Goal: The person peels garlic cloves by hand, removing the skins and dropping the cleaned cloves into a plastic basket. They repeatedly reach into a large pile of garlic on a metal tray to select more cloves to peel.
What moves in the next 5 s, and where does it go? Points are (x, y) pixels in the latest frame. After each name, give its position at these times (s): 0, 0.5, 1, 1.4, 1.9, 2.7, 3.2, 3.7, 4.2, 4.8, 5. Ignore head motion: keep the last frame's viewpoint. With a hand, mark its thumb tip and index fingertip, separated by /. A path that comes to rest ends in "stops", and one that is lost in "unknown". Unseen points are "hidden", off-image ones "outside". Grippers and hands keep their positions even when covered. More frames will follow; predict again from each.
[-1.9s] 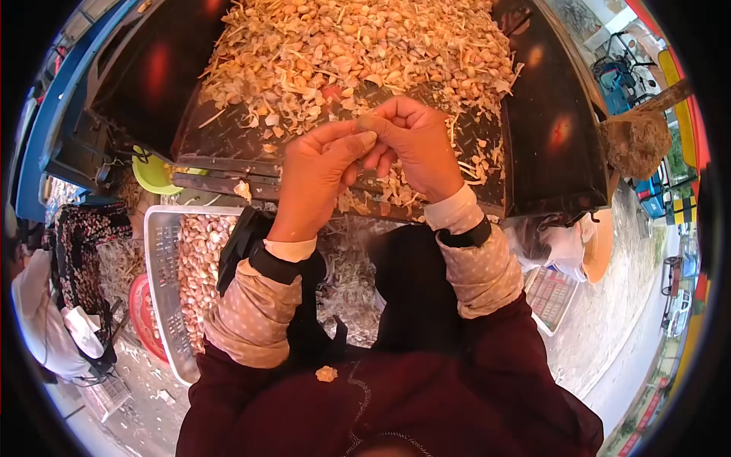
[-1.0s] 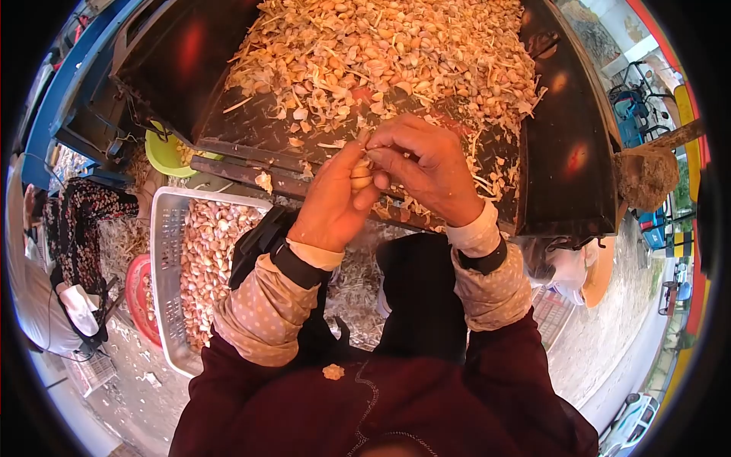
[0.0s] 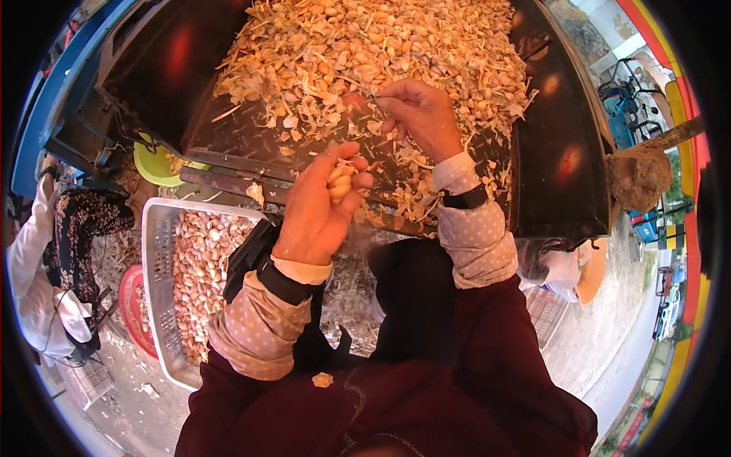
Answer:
handful of garlic cloves: (340, 181) (336, 183) (338, 183) (340, 192) (209, 256) (206, 321) hidden hidden hidden hidden hidden
long pale garlic clove: hidden hidden (413, 109) (434, 140) hidden hidden (251, 252) hidden hidden hidden hidden
handful of garlic cloves: hidden hidden hidden hidden hidden hidden hidden hidden (406, 87) (365, 161) (363, 158)
left hand: (332, 145)/(353, 147) (329, 149)/(354, 149) (334, 147)/(355, 152) (341, 156)/(359, 157) (197, 226)/(213, 213) (192, 306)/(199, 304) (178, 303)/(188, 297) (225, 189)/(251, 182) (387, 149)/(398, 153) (358, 137)/(373, 148) (356, 133)/(372, 144)
right hand: (383, 101)/(383, 99) (415, 87)/(410, 80) (417, 95)/(414, 102) (451, 126)/(434, 114) unknown

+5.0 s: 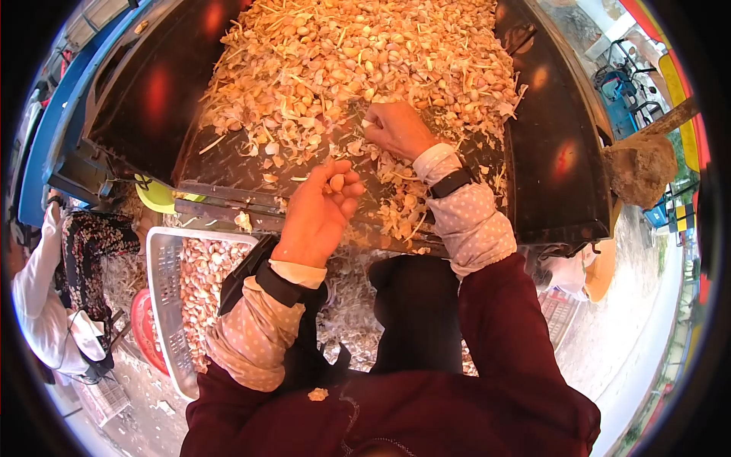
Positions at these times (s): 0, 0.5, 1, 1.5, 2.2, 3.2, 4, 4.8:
handful of garlic cloves: (337, 182) (340, 198) (341, 197) (345, 200) hidden (355, 212) (348, 209) (348, 205)
garlic clove with loose skin: hidden hidden hidden (407, 125) (378, 174) hidden hidden hidden
tan garlic clove: hidden hidden hidden hidden hidden hidden (363, 176) (350, 185)
left hand: (327, 157)/(346, 166) (339, 166)/(353, 174) (342, 168)/(355, 169) (346, 169)/(359, 168) (378, 190)/(382, 195) (363, 177)/(376, 174) (353, 172)/(362, 168) (337, 170)/(363, 176)
right hand: (370, 129)/(374, 125) (417, 126)/(415, 116) (403, 99)/(404, 100) (413, 127)/(408, 127) (392, 171)/(387, 168) (367, 82)/(363, 70) (367, 173)/(359, 166) (448, 120)/(442, 113)

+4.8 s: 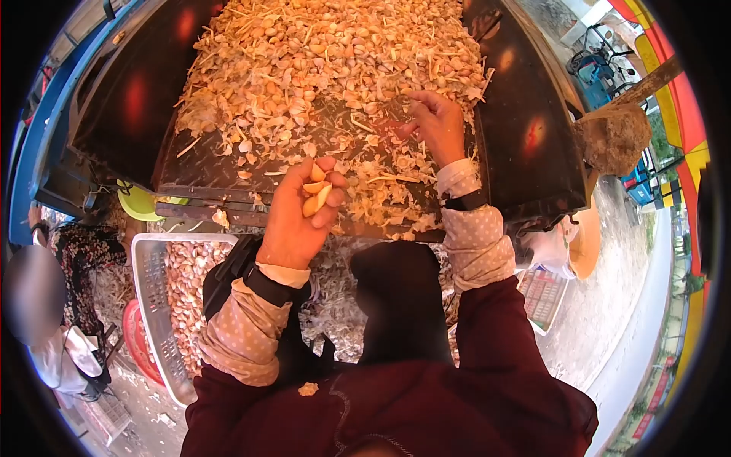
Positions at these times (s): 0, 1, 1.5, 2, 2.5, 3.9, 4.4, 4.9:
handful of garlic cloves: (316, 192) (330, 207) (156, 295) hidden hidden hidden hidden hidden
small pale garlic clove: hidden hidden (307, 151) (282, 168) (257, 245) hidden hidden hidden
left hand: (304, 158)/(329, 163) (317, 171)/(345, 178) (140, 277)/(149, 266) (161, 287)/(163, 269) (254, 266)/(250, 241) (172, 346)/(168, 336) (192, 265)/(199, 249) (211, 194)/(221, 182)
right hand: (412, 105)/(407, 99) (343, 184)/(343, 170) (312, 139)/(312, 133) (281, 177)/(282, 173) (266, 259)/(255, 230) (185, 353)/(165, 322) (303, 116)/(299, 113) (261, 143)/(255, 133)

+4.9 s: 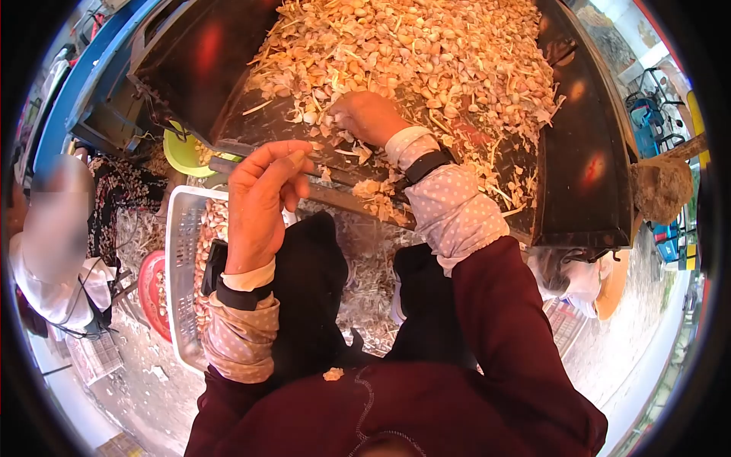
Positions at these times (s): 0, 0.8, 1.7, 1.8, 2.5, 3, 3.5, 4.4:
plump garlic clove: (331, 119) (328, 165) (383, 222) (419, 288) (300, 274) (248, 263) (203, 276) hidden
papery garlic clove: hidden hidden hidden hidden hidden hidden (397, 176) (396, 128)
left hand: (294, 155)/(306, 146) (311, 163)/(327, 145) (371, 246)/(363, 196) (393, 308)/(398, 255) outside/(405, 432) (261, 271)/(234, 240) (209, 282)/(194, 258) (400, 137)/(409, 128)
right hand: (340, 118)/(335, 107) (354, 162)/(323, 151) (411, 209)/(387, 185) (448, 293)/(425, 263) outside (245, 257)/(239, 248) (398, 171)/(391, 167) (404, 147)/(407, 126)

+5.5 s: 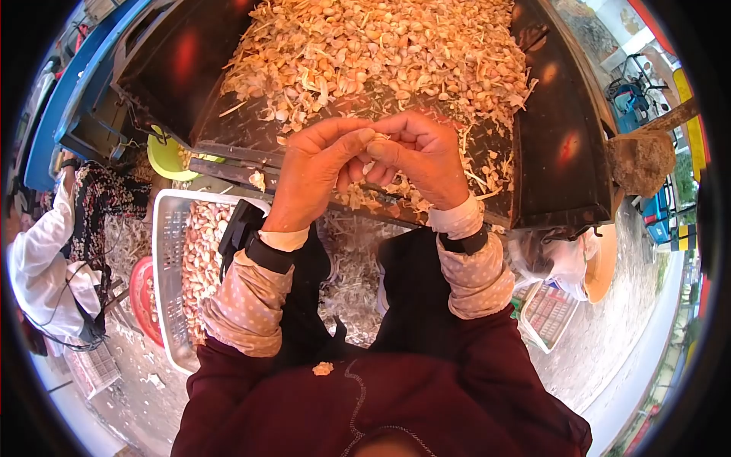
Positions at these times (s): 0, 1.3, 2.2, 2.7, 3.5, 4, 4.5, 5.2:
papery garlic clove: (378, 139) (352, 135) (349, 152) (351, 165) (348, 144) (355, 154) (357, 160) (360, 146)
left hand: (361, 131)/(371, 132) (357, 163)/(347, 124) (349, 158)/(346, 152) (351, 165)/(356, 169) (347, 154)/(354, 139) (354, 168)/(355, 146) (353, 160)/(358, 142) (348, 159)/(358, 135)
right hand: (374, 144)/(370, 134) (357, 143)/(347, 115) (357, 163)/(355, 139) (361, 175)/(348, 152) (368, 143)/(359, 137) (370, 160)/(358, 136) (378, 146)/(369, 139) (371, 146)/(367, 127)

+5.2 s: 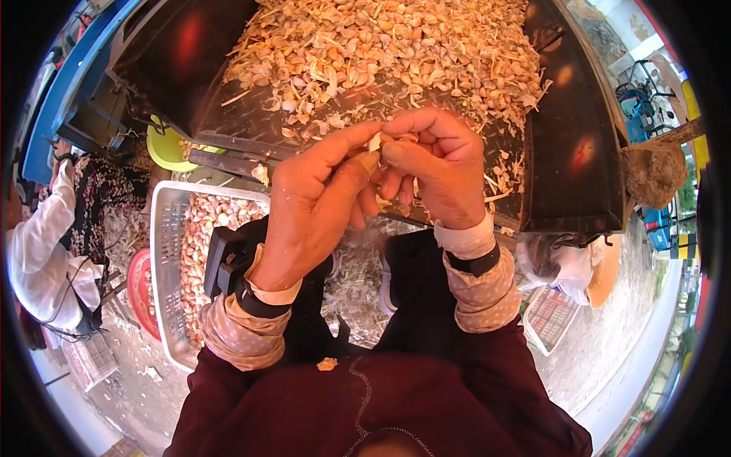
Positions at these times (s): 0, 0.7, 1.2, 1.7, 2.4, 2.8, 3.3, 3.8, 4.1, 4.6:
papery garlic clove: (378, 143) hidden hidden (143, 321) hidden hidden hidden hidden hidden hidden
small round garlic clove: hidden hidden hidden hidden hidden hidden (386, 162) (381, 141) hidden hidden
small garlic clove: hidden hidden hidden hidden hidden hidden hidden (428, 96) (415, 116) (407, 146)
left hand: (365, 157)/(376, 131) (464, 365)/(447, 361) (401, 446)/(386, 436) (146, 347)/(134, 321) (232, 174)/(247, 151) (373, 123)/(382, 117) (383, 118)/(410, 139) (366, 96)/(407, 118) (401, 123)/(404, 121) (398, 136)/(399, 136)
right hand: (390, 144)/(385, 122) (491, 366)/(487, 353) outside (146, 346)/(126, 322) (443, 89)/(438, 80) (454, 98)/(456, 95) (429, 117)/(420, 106) (435, 101)/(441, 105) (422, 117)/(414, 111) (420, 163)/(415, 126)

